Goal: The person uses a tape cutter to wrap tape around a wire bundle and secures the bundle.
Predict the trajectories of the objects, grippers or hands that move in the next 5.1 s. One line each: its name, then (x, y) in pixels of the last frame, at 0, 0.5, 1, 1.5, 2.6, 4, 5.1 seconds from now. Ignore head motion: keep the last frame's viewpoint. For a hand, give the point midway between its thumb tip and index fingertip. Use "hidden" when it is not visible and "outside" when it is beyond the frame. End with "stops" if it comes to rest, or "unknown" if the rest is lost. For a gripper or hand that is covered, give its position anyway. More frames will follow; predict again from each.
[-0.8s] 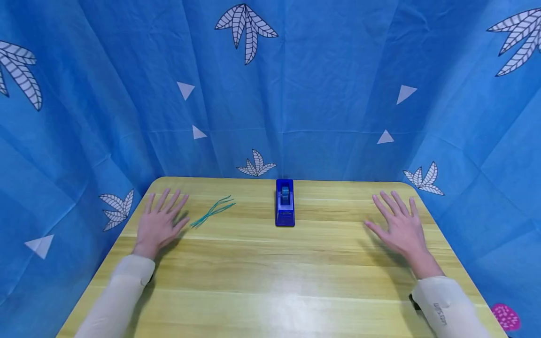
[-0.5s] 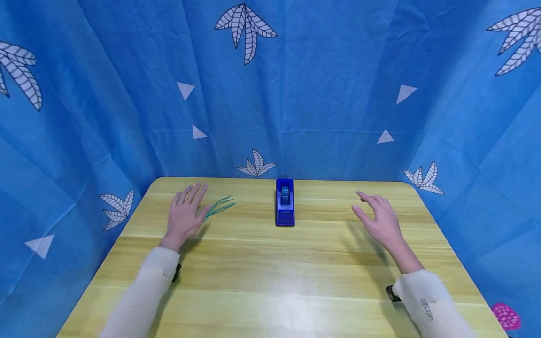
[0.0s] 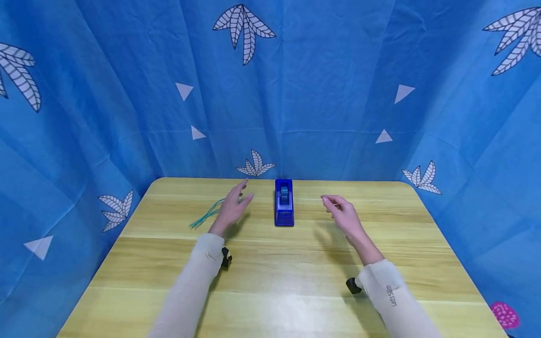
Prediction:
left hand: (252, 185) (273, 184) (279, 185) stops
right hand: (324, 197) (299, 204) (291, 206) (289, 207) (287, 206) (289, 207) (285, 222)

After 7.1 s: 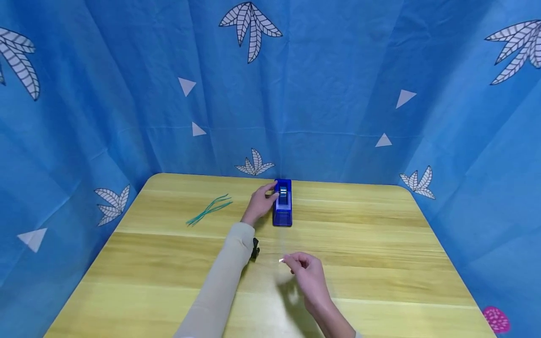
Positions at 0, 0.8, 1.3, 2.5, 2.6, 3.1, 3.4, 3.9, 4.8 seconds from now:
clear tape strip: (282, 232) (283, 238) (283, 244) (283, 254) stops
left hand: (279, 186) (278, 186) (279, 186) (279, 186) (279, 186) (279, 185) (275, 184) (230, 196) (201, 217)
right hand: (284, 257) (285, 270) (284, 280) (287, 294) stops

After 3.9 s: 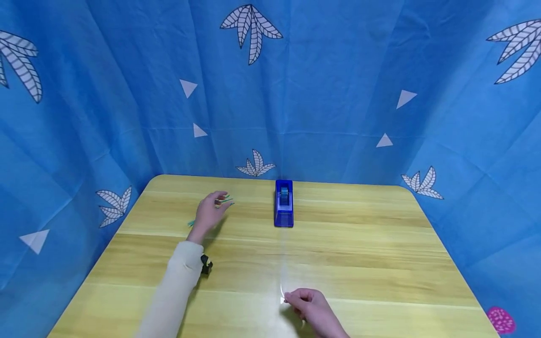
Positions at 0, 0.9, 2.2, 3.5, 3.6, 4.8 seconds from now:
green wire bundle: (216, 207) (208, 212) (212, 214) (212, 217) (212, 217) (230, 223)
left hand: (231, 197) (202, 218) (202, 221) (199, 221) (199, 221) (215, 227)

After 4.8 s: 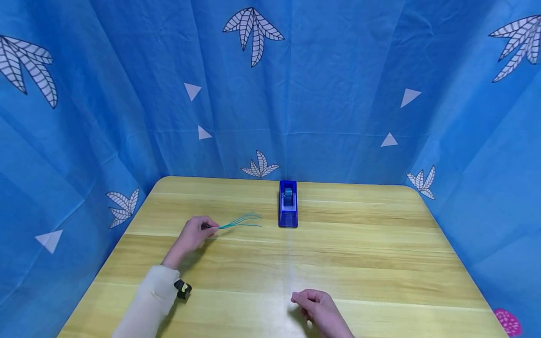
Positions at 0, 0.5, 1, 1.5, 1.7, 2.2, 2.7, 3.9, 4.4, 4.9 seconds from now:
green wire bundle: (233, 223) (259, 241) (279, 261) (292, 274) (297, 276) (301, 285) (301, 287) (301, 292) stops
left hand: (220, 227) (244, 242) (263, 259) (274, 272) (278, 275) (281, 282) (280, 288) (281, 291) stops

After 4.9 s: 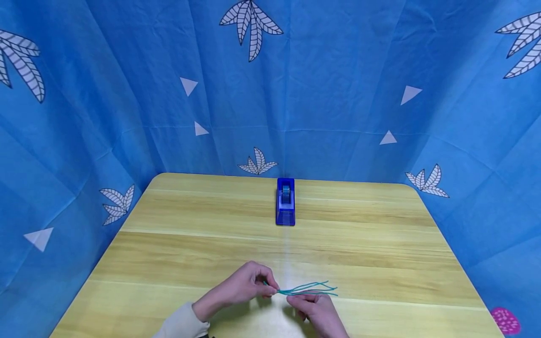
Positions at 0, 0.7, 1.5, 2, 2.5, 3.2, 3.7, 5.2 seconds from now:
right hand: (290, 299) (290, 299) (294, 293) (326, 268) (297, 274) (293, 289) (293, 294) (293, 293)

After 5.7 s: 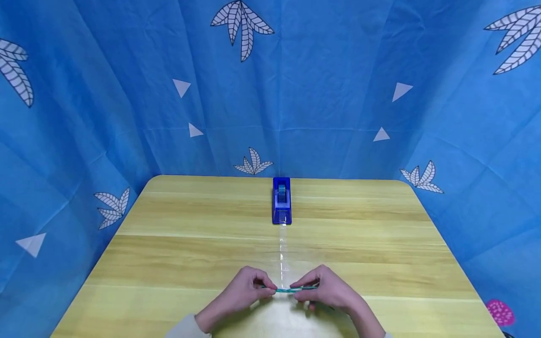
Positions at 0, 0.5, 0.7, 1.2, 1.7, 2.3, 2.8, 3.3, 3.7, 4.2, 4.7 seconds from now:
left hand: (276, 291) (276, 290) (276, 288) (278, 284) (277, 283) (275, 283) (275, 283) (277, 280) (277, 282) (275, 278) (274, 279)

